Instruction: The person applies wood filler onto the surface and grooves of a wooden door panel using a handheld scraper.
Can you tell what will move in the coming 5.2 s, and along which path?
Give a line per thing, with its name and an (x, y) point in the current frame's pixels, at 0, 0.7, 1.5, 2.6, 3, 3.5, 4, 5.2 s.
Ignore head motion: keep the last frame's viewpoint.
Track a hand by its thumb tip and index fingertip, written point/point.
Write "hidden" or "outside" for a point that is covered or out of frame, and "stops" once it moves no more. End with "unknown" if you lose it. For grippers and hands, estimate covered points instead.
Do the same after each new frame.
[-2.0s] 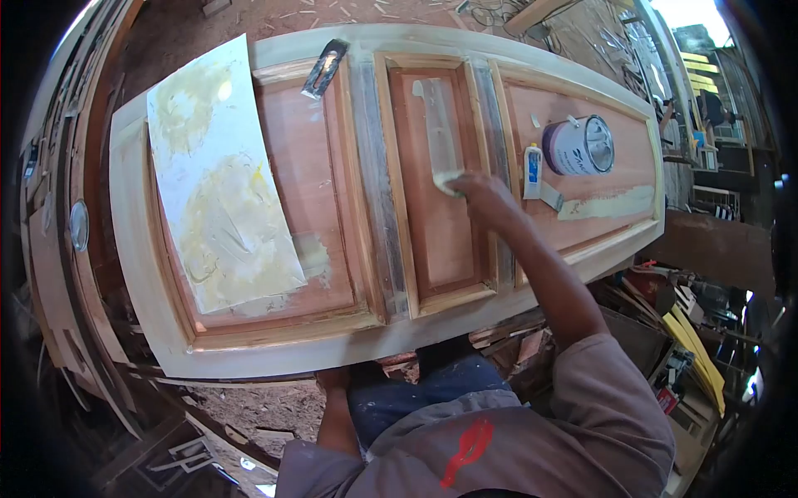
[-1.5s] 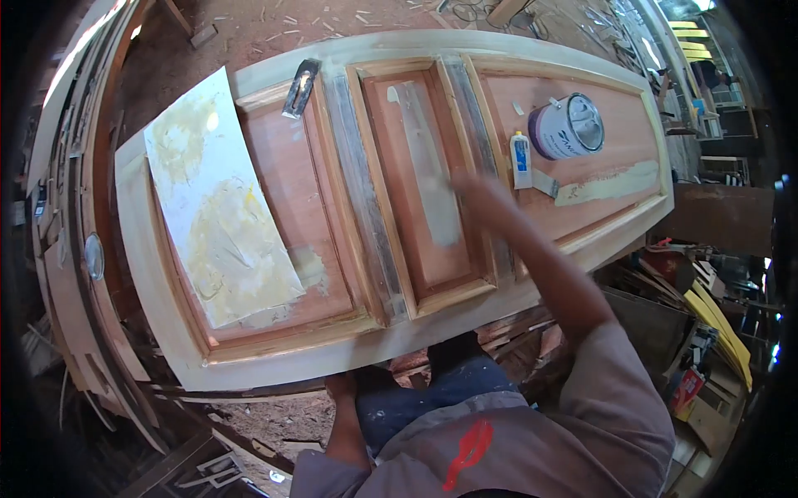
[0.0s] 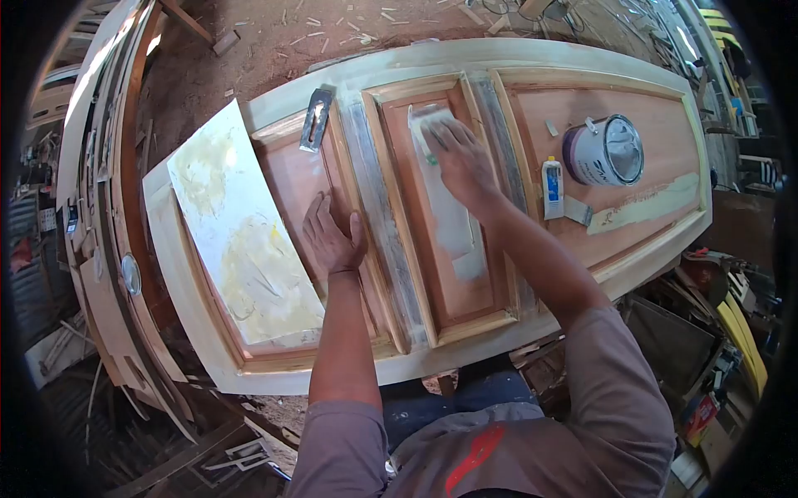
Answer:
green-handled putty scraper: (430, 129) (418, 115) (438, 212) (452, 202) (477, 305) (454, 270) (452, 236) (411, 115)
right hand: (446, 152)/(429, 127) (442, 128)/(417, 114) (447, 230)/(436, 219) (469, 216)/(458, 209) (490, 324)/(473, 306) (467, 295)/(451, 276) (469, 254)/(453, 233) (424, 119)/(419, 118)

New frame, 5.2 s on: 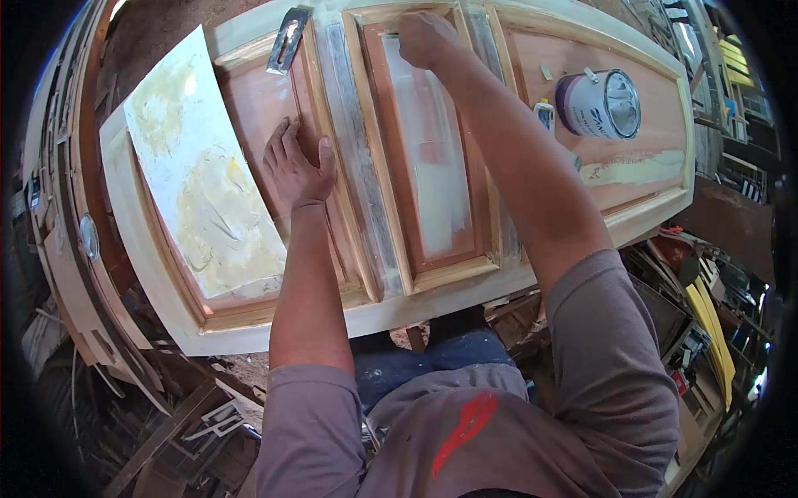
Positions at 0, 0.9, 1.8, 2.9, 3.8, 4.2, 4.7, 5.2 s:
green-handled putty scraper: (397, 36) (451, 219) (447, 158) (433, 259) (464, 239) (442, 256) (439, 268) (440, 265)
right hand: (412, 40)/(405, 40) (465, 229)/(447, 214) (458, 173)/(444, 160) (424, 280)/(440, 254) (457, 257)/(472, 236) (437, 270)/(451, 246) (445, 284)/(448, 258) (440, 282)/(451, 258)

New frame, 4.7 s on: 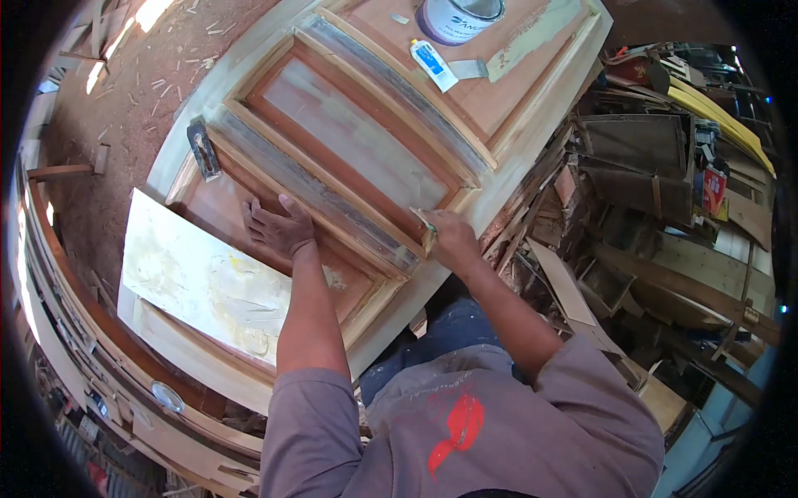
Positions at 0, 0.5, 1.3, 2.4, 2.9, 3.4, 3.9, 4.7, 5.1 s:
green-handled putty scraper: (425, 223) (424, 220) (361, 121) (304, 83) (308, 90) (411, 174) (313, 86) (257, 104) (283, 60)
right hand: (438, 230)/(427, 210) (434, 232)/(429, 209) (381, 129)/(358, 107) (317, 84)/(301, 86) (324, 89)/(310, 88) (431, 184)/(412, 176) (329, 88)/(308, 86) (280, 106)/(250, 98) (295, 60)/(289, 56)

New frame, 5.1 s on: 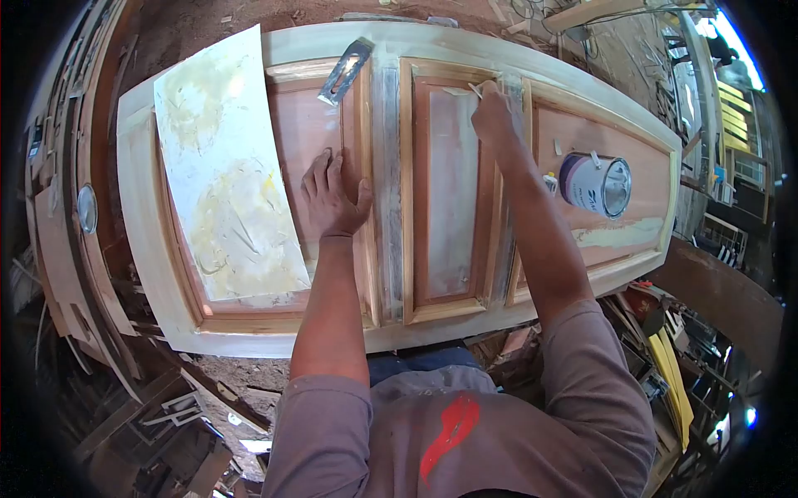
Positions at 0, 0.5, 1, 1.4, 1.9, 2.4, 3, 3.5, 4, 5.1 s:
green-handled putty scraper: (479, 92) (418, 98) (433, 122) (459, 94) (447, 102) (467, 92) (444, 102) (444, 262) (466, 129) (467, 294)
right hand: (488, 103)/(485, 94) (427, 107)/(424, 101) (445, 141)/(429, 120) (467, 106)/(459, 91) (452, 118)/(446, 94) (473, 103)/(467, 84) (460, 116)/(441, 97) (458, 275)/(438, 258) (480, 142)/(464, 129) (479, 306)/(465, 291)

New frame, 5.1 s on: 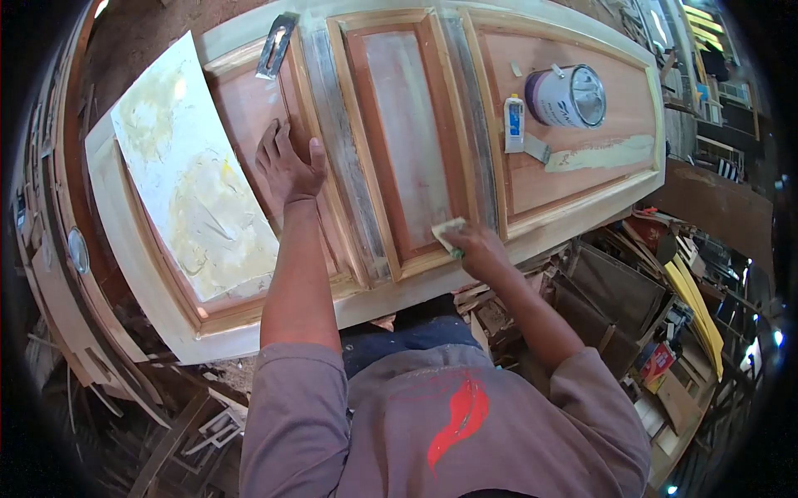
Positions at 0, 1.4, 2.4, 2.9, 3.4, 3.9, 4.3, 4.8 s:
green-handled putty scraper: (450, 234) (191, 197) (248, 382) (271, 378) (274, 377) (284, 375) (289, 382) (257, 387)
left hand: (316, 137)/(288, 122) (286, 373)/(278, 366) (253, 388)/(255, 382) (275, 382)/(282, 380) (277, 381)/(284, 379) (289, 379)/(293, 375) (295, 385)/(297, 381) (263, 393)/(267, 387)
right hand: (466, 245)/(447, 231) (201, 202)/(184, 197) (199, 362)/(176, 352) (206, 360)/(194, 357) (205, 357)/(190, 354) (194, 356)/(188, 360) (195, 342)/(184, 348) (216, 357)/(195, 331)

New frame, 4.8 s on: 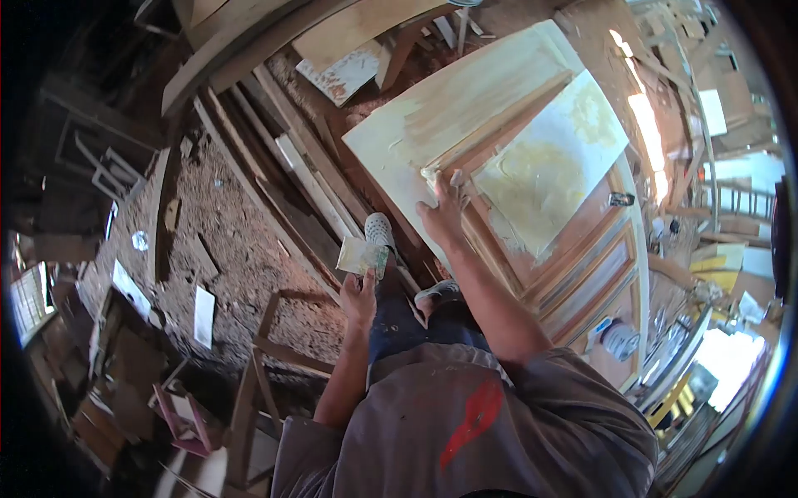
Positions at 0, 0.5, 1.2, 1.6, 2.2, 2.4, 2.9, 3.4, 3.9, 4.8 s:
green-handled putty scraper: (363, 258) (353, 228) (366, 225) (363, 229) (360, 241) (352, 234) (346, 230) (352, 246) (347, 293) (352, 326)
left hand: (371, 270)/(365, 269) (358, 242)/(352, 249) (369, 237)/(365, 241) (368, 244)/(363, 242) (361, 255)/(356, 254) (355, 248)/(352, 246) (349, 245)/(347, 247) (359, 260)/(354, 264) (356, 306)/(352, 306) (363, 339)/(364, 337)
right hand: (418, 204)/(441, 172) (417, 211)/(427, 172) (434, 190)/(437, 177) (468, 173)/(463, 178) (501, 161)/(484, 146) (472, 172)/(455, 172) (467, 171)/(462, 164) (455, 230)/(457, 190) (451, 201)/(428, 172) (449, 186)/(439, 187)

